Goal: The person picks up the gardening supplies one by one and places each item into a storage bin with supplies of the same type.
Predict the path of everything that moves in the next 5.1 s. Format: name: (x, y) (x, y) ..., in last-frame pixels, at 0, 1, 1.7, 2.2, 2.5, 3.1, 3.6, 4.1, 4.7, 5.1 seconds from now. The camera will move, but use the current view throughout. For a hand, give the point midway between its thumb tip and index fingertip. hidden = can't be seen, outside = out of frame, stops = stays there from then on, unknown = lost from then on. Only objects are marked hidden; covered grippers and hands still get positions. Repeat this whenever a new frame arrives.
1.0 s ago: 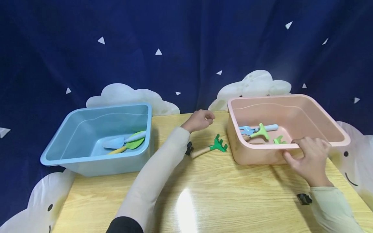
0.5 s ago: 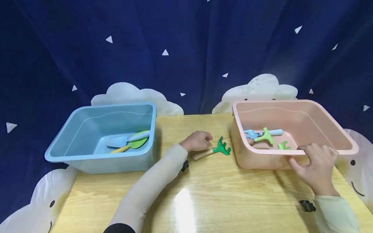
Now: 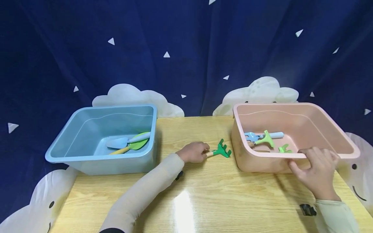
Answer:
dark green toy rake with wooden handle: (214, 153) (213, 153) (213, 152) (212, 153) (212, 154) (212, 154) (212, 148) (212, 138) (211, 127) (213, 120)
left hand: (210, 152) (207, 158) (207, 157) (208, 157) (208, 157) (207, 158) (207, 153) (207, 144) (208, 134) (210, 127)

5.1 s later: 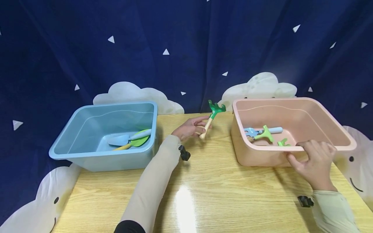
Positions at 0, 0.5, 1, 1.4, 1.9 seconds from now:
dark green toy rake with wooden handle: (213, 116) (216, 108) (220, 96) (226, 91) (247, 92)
left hand: (210, 124) (214, 115) (218, 103) (223, 99) (241, 99)

